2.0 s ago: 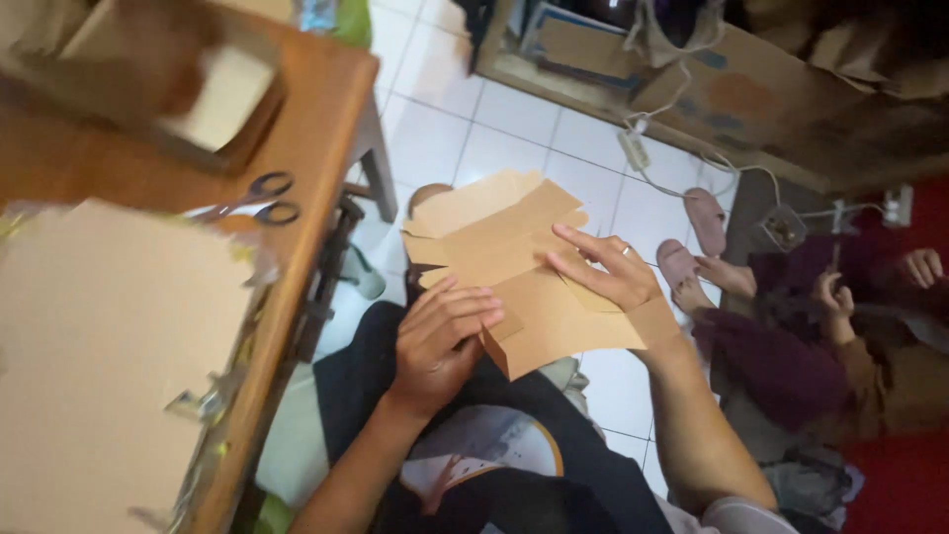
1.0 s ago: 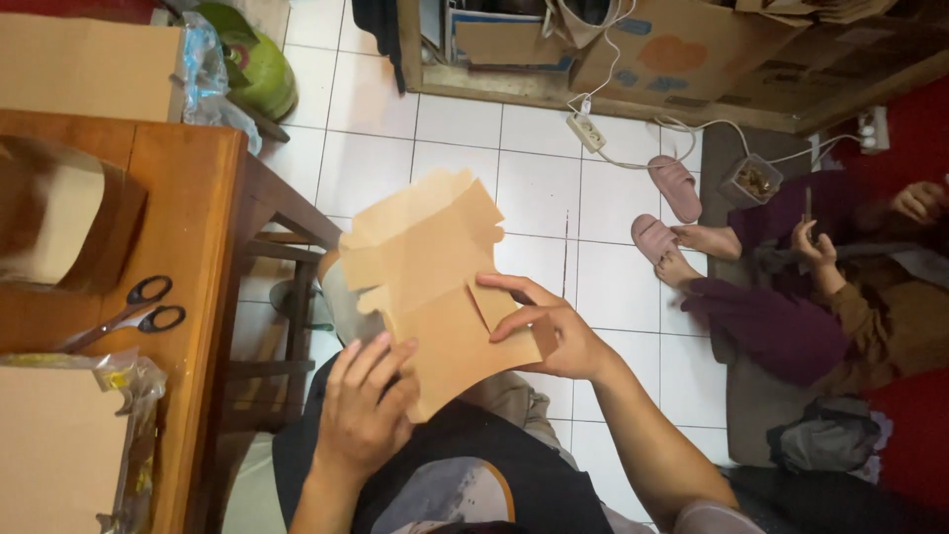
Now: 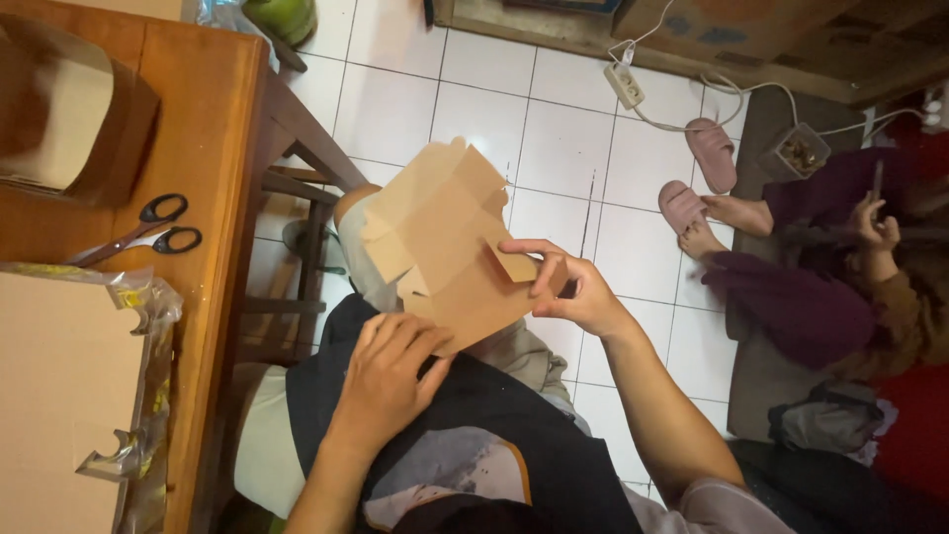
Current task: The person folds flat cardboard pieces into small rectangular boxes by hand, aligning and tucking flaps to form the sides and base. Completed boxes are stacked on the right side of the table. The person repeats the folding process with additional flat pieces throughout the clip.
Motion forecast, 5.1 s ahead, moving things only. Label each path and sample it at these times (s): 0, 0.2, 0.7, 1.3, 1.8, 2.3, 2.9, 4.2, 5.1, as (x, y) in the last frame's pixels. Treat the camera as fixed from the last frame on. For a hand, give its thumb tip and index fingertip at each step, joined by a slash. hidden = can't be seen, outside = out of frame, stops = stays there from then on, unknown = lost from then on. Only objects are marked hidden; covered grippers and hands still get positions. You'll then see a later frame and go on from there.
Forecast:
brown cardboard box blank: (448, 245) (449, 221) (287, 250) outside outside outside outside outside outside
left hand: (448, 350)/(445, 340) (424, 334)/(436, 326) (258, 429)/(281, 418) outside outside outside (23, 511)/outside (76, 517)/(27, 523) outside
right hand: (531, 308)/(541, 298) (528, 320)/(537, 302) (424, 430)/(426, 389) outside (111, 440)/(77, 432) (32, 434)/outside (15, 428)/outside (90, 381)/(38, 387) (78, 449)/(22, 448)

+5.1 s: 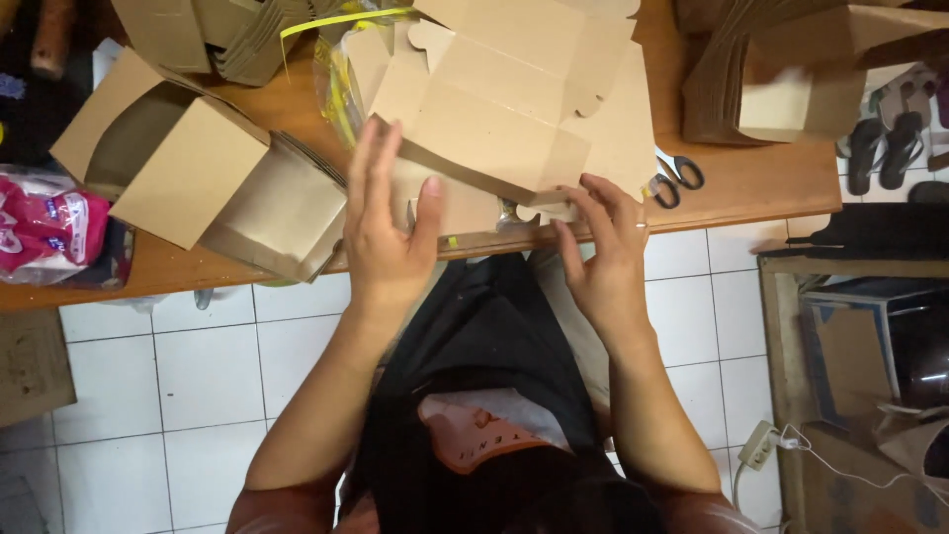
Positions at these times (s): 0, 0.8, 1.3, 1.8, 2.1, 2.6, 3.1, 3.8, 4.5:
brown cardboard box blank: (504, 82) (519, 121) (509, 128) (505, 126) (500, 131) (504, 130) (472, 121) (499, 124) (485, 150)
left hand: (430, 180)/(397, 123) (498, 251)/(503, 241) (494, 279)/(491, 276) (494, 281)/(497, 286) (513, 279)/(506, 238) (503, 184)/(504, 207) (485, 195)/(491, 199) (522, 209)/(520, 196) (531, 234)/(539, 208)
right hand: (557, 222)/(568, 191) (607, 220)/(633, 194) (595, 176)/(632, 157) (571, 149)/(649, 103) (563, 149)/(563, 150) (559, 212)/(573, 179) (557, 235)/(547, 195) (539, 217)/(561, 210) (547, 215)/(568, 214)

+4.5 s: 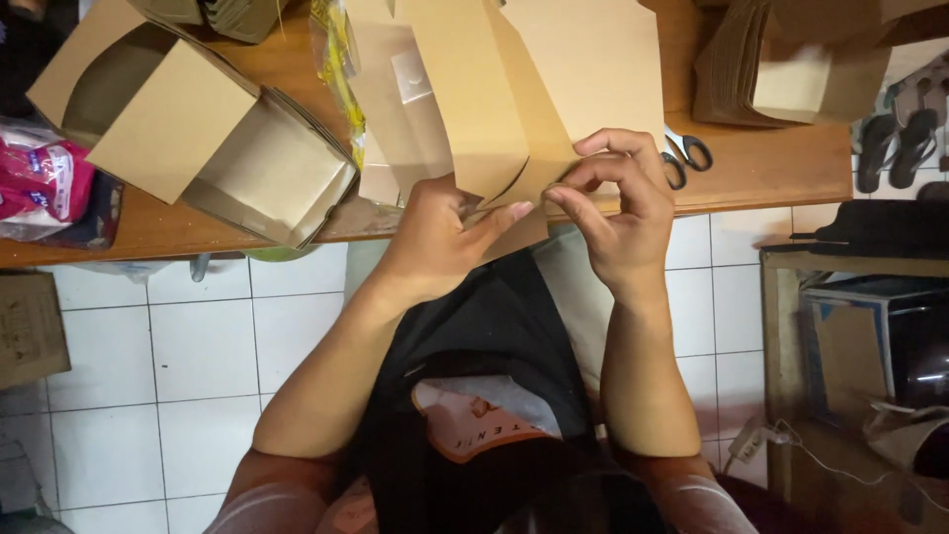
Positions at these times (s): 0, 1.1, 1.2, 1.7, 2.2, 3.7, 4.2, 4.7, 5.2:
brown cardboard box blank: (482, 111) (463, 94) (469, 96) (459, 106) (482, 112) (457, 113) (460, 116) (567, 144) (456, 150)
left hand: (528, 203)/(536, 176) (514, 192)/(514, 176) (507, 193)/(481, 230) (525, 189)/(517, 194) (528, 191)/(535, 176) (516, 196)/(506, 168) (510, 196)/(532, 185) (532, 222)/(576, 212) (501, 144)/(486, 112)
right hand: (545, 184)/(567, 183) (543, 180)/(558, 170) (557, 171)/(558, 168) (536, 210)/(573, 140) (649, 175)/(590, 149) (554, 180)/(567, 157) (531, 189)/(553, 176) (686, 121)/(705, 100) (598, 199)/(571, 135)

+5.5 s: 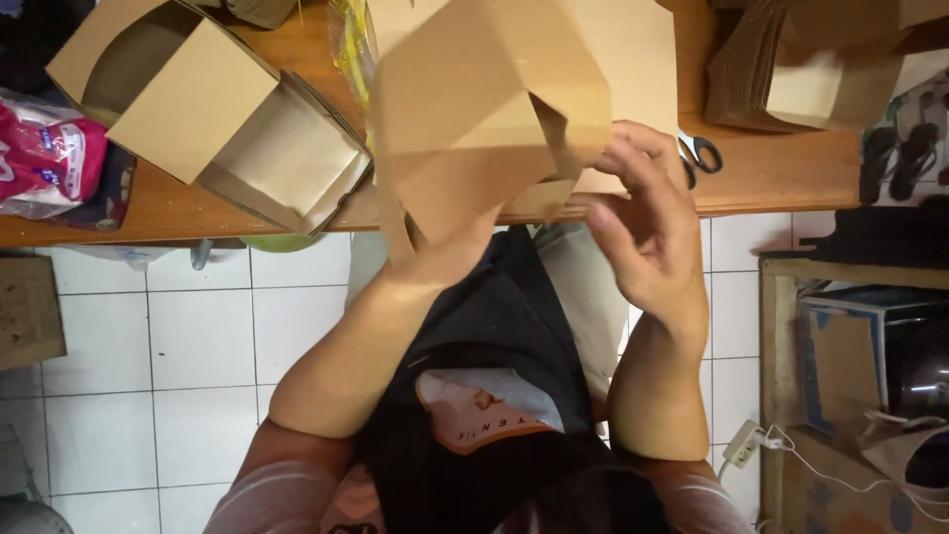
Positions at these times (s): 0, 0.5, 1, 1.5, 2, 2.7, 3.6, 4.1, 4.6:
brown cardboard box blank: (489, 111) (511, 86) (508, 113) (503, 139) (490, 131) (477, 124) (551, 139) (576, 127) (517, 151)
left hand: (526, 138)/(513, 165) (550, 153)/(559, 118) (582, 154)/(570, 204) (554, 179)/(558, 158) (544, 173)/(554, 174) (543, 151)/(541, 148) (587, 173)/(571, 200) (618, 205)/(617, 204) (578, 216)/(586, 183)
right hand: (600, 208)/(610, 145) (563, 204)/(585, 191) (594, 171)/(626, 181) (601, 172)/(634, 167) (598, 167)/(622, 151) (559, 204)/(569, 170) (626, 211)/(591, 202) (613, 223)/(665, 201) (599, 202)/(607, 171)

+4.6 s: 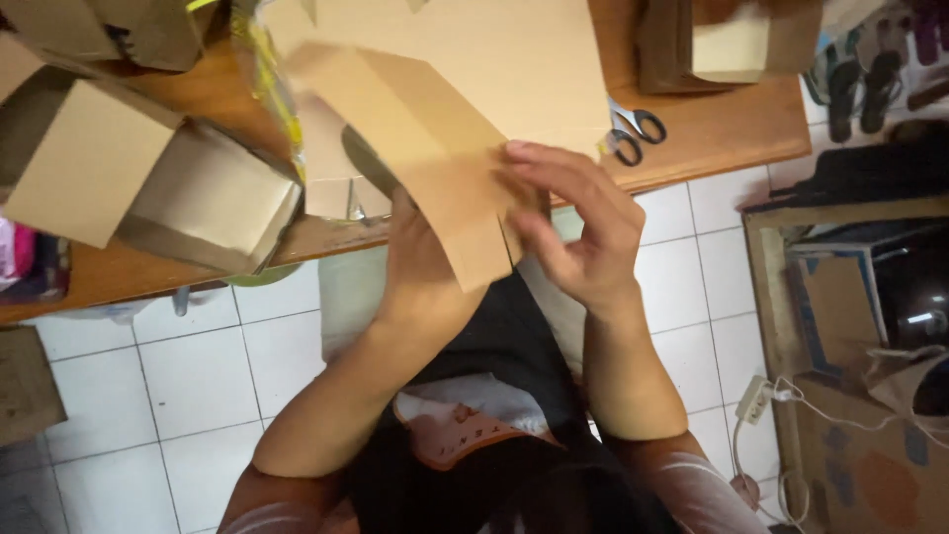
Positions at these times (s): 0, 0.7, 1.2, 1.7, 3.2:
brown cardboard box blank: (430, 163) (369, 141) (362, 127) (361, 146) (390, 205)
left hand: (510, 217)/(512, 183) (494, 284)/(463, 207) (444, 194)/(426, 186) (461, 200)/(459, 194) (487, 224)/(484, 211)
right hand: (514, 204)/(517, 171) (480, 204)/(482, 188) (510, 177)/(508, 170) (491, 179)/(490, 178) (500, 205)/(510, 201)

